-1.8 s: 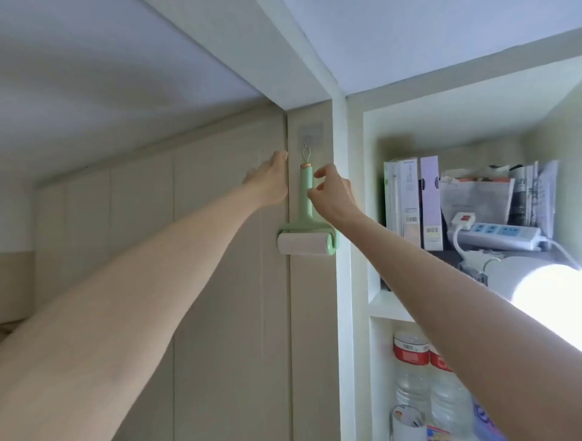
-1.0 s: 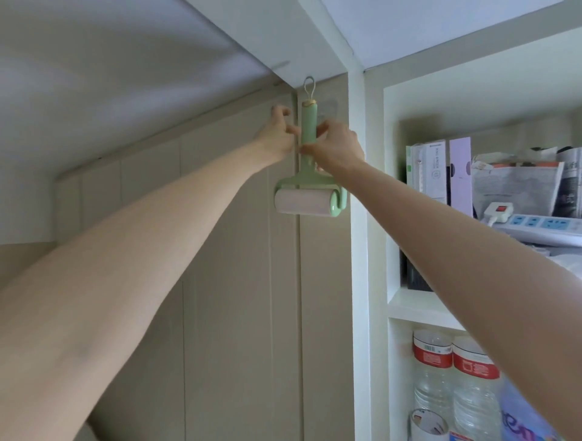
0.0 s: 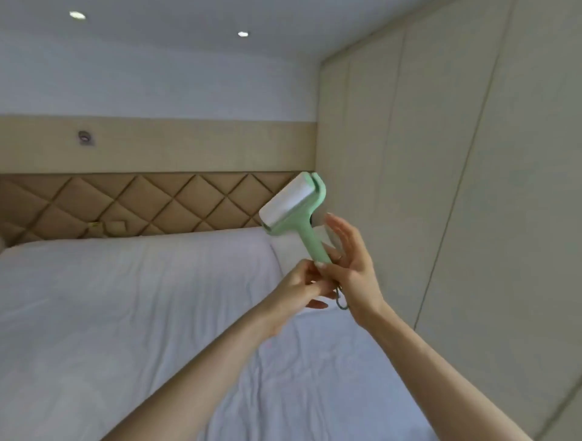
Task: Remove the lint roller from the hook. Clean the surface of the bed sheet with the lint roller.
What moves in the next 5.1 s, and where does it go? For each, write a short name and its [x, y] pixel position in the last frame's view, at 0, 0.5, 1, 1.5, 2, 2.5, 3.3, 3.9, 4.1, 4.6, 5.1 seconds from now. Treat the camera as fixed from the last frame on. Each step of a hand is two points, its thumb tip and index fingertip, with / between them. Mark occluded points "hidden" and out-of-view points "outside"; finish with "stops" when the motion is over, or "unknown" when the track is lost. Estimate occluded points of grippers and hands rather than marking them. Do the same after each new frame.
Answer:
green lint roller: [299, 217] [233, 320] [225, 333] [205, 315] [184, 303] [167, 283] [171, 292] [110, 275] [112, 274] [119, 280] [58, 268]
left hand: [330, 281]/[328, 274] [232, 370]/[221, 368] [196, 392]/[178, 360] [193, 392]/[177, 363] [184, 362]/[172, 360] [130, 304]/[122, 299] [116, 304]/[112, 301] [115, 305]/[112, 303] [108, 290]/[106, 291] [63, 284]/[51, 283] [62, 288]/[52, 287]
right hand: [321, 268]/[324, 222] [233, 357]/[237, 356] [232, 355]/[233, 352] [212, 333]/[213, 329] [192, 313]/[193, 310] [171, 292]/[174, 289] [168, 293]/[173, 291] [123, 275]/[127, 275] [122, 274]/[128, 276] [123, 276]/[127, 278] [74, 267]/[79, 268]

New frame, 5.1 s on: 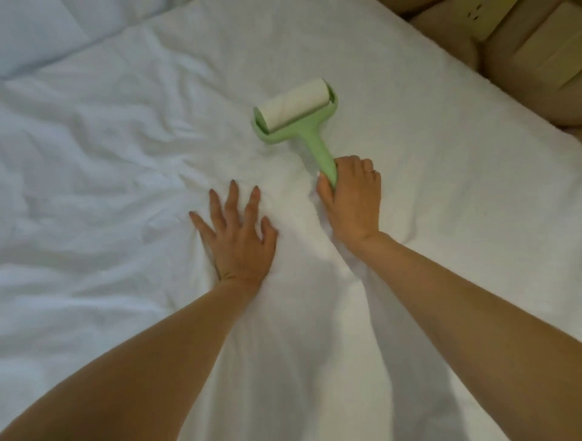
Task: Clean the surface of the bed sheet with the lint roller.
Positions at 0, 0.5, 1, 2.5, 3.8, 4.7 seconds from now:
green lint roller: [301, 125] [268, 94] [271, 89] [223, 29] [226, 38] [191, 21]
left hand: [264, 222]/[254, 193] [257, 221]/[251, 191] [256, 192]/[243, 182] [200, 117]/[183, 96] [194, 118]/[179, 97] [191, 126]/[168, 112]
right hand: [326, 173]/[336, 178] [297, 130]/[312, 131] [297, 126]/[311, 131] [250, 54]/[244, 23] [246, 68]/[241, 44] [207, 33]/[197, 20]

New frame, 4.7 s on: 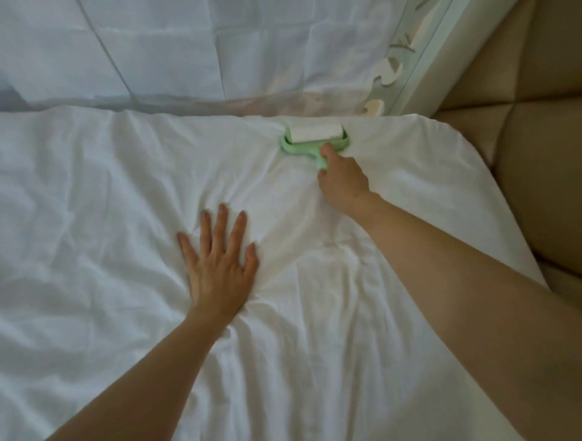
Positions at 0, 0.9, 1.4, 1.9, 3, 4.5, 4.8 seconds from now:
green lint roller: [316, 147] [350, 262] [373, 336] [400, 372] [416, 326] [353, 167] [401, 298]
left hand: [250, 247]/[240, 216] [284, 291]/[280, 258] [276, 316]/[273, 279] [289, 314]/[269, 278] [285, 311]/[267, 276] [300, 292]/[301, 260] [301, 293]/[301, 261]
right hand: [323, 167]/[322, 146] [356, 297]/[358, 259] [379, 382]/[383, 333] [422, 427]/[409, 381] [435, 364]/[427, 335] [362, 184]/[362, 177] [409, 334]/[404, 303]

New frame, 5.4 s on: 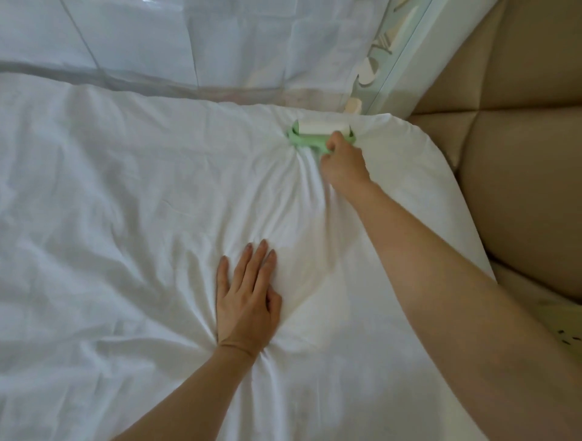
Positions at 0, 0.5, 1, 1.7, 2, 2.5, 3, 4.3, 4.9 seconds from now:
green lint roller: [322, 141] [347, 230] [412, 302] [359, 125] [375, 183] [396, 262] [405, 320] [478, 393] [437, 252]
left hand: [265, 284]/[267, 252] [265, 286]/[268, 254] [293, 288]/[287, 254] [285, 283]/[285, 254] [284, 282]/[285, 254] [282, 282]/[283, 253] [280, 280]/[284, 253] stops
right hand: [328, 157]/[325, 151] [352, 263]/[353, 241] [432, 324]/[427, 322] [366, 133]/[365, 132] [386, 203]/[384, 198] [409, 287]/[406, 274] [415, 359]/[411, 331] [508, 438]/[496, 420] [453, 270]/[447, 270]

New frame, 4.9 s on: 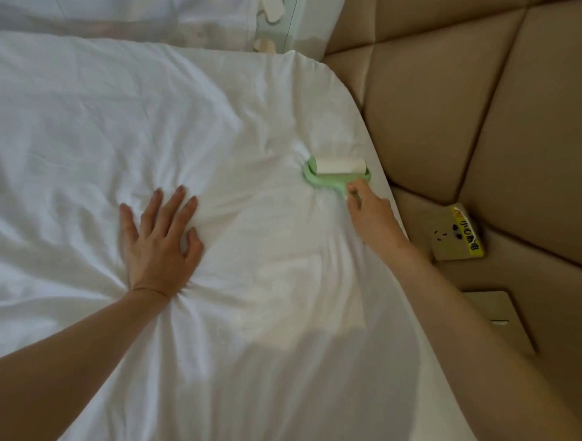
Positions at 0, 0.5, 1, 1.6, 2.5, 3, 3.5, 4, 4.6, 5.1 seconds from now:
green lint roller: [337, 180] [352, 243] [303, 96] [309, 111] [291, 61] [314, 46] [313, 108] outside [313, 61] [357, 115]
right hand: [350, 194]/[348, 195] [370, 257]/[367, 256] [319, 97]/[316, 103] [322, 125]/[323, 123] [301, 73]/[301, 75] [332, 60]/[328, 59] [334, 104]/[334, 110] outside [324, 74]/[329, 69] [373, 132]/[373, 127]

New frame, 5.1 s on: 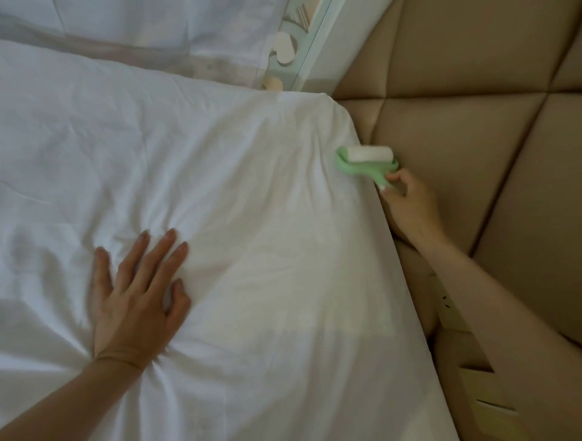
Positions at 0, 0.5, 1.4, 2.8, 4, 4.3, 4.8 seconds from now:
green lint roller: [368, 167] [339, 136] [394, 314] [392, 312] [357, 407] outside [349, 419]
left hand: [176, 277]/[179, 244] [176, 275]/[178, 244] [173, 277]/[176, 244] [139, 383]/[140, 325] outside/[97, 376] outside/[97, 378] outside/[84, 395]
right hand: [384, 187]/[384, 181] [346, 150]/[351, 148] [411, 349]/[409, 331] [409, 350]/[408, 329] outside/[377, 413] outside outside/[367, 427]

